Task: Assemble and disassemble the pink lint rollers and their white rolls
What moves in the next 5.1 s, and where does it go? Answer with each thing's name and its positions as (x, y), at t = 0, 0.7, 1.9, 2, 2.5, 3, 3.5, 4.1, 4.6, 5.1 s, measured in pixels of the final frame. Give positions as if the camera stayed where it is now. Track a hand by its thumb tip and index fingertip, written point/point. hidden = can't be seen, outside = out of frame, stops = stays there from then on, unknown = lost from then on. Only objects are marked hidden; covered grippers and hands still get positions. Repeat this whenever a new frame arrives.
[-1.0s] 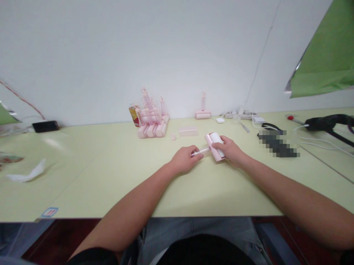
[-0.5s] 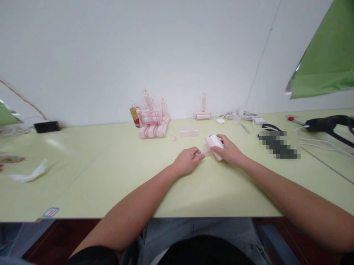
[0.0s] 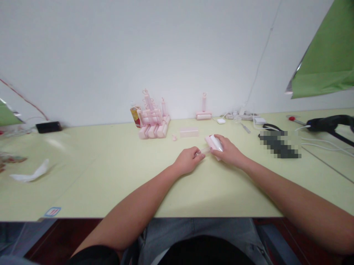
pink lint roller with white roll: (213, 147) (221, 148) (219, 154) (219, 154) (219, 153) (219, 153) (220, 153) (221, 153) stops
small pink end cap with loop: (174, 138) (174, 138) hidden hidden (183, 144) (186, 149) (199, 155) stops
left hand: (204, 156)/(200, 157) (210, 159)/(206, 160) (175, 142)/(178, 135) (175, 141)/(178, 136) (184, 146)/(185, 144) (188, 149)/(185, 152) (201, 150)/(199, 155) (206, 157)/(203, 157) stops
right hand: (213, 150)/(214, 136) (212, 163)/(197, 150) (207, 162)/(201, 153) (208, 162)/(201, 154) (208, 162)/(202, 153) (208, 162)/(201, 153) (208, 162)/(202, 155) stops

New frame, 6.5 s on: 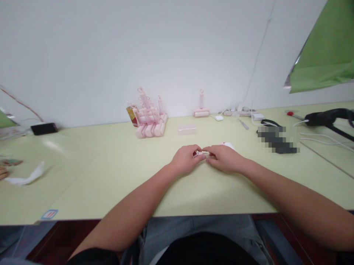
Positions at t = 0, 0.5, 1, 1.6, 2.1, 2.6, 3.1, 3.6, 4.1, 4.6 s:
left hand: (206, 156)/(203, 154) (206, 158)/(204, 158) (206, 159)/(203, 160) (207, 160)/(203, 162) (207, 159)/(203, 157) (205, 157)/(206, 157) (207, 159)/(204, 158) (208, 159)/(200, 166) stops
right hand: (208, 159)/(202, 151) (209, 160)/(202, 153) (208, 161)/(202, 153) (208, 162)/(202, 158) (208, 161)/(204, 156) (209, 160)/(206, 158) (209, 162)/(209, 160) (209, 163)/(213, 163) (208, 164)/(212, 164) (208, 166)/(209, 163)

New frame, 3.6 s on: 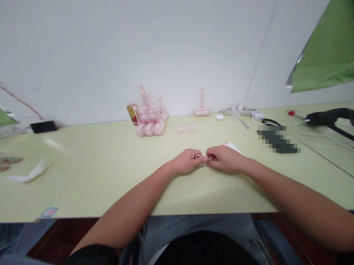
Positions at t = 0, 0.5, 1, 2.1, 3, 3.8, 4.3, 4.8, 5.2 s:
right hand: (209, 162)/(213, 162) (208, 163)/(212, 163) (208, 165)/(209, 162) (209, 165)/(206, 162) stops

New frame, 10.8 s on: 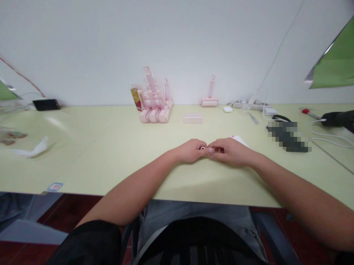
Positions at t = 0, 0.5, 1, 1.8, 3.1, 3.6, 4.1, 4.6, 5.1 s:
pink lint roller with white roll: (233, 146) (236, 149) (238, 150) (237, 150) (238, 151) (237, 150) (238, 150) stops
small pink end cap with loop: (206, 149) (210, 150) (211, 149) (211, 151) (212, 151) (212, 151) (214, 150) stops
left hand: (215, 152)/(205, 157) (213, 152)/(206, 155) (213, 152)/(208, 153) (214, 149)/(208, 158) (220, 152)/(214, 162) (220, 150)/(211, 156) stops
right hand: (213, 156)/(208, 153) (213, 157)/(217, 157) stops

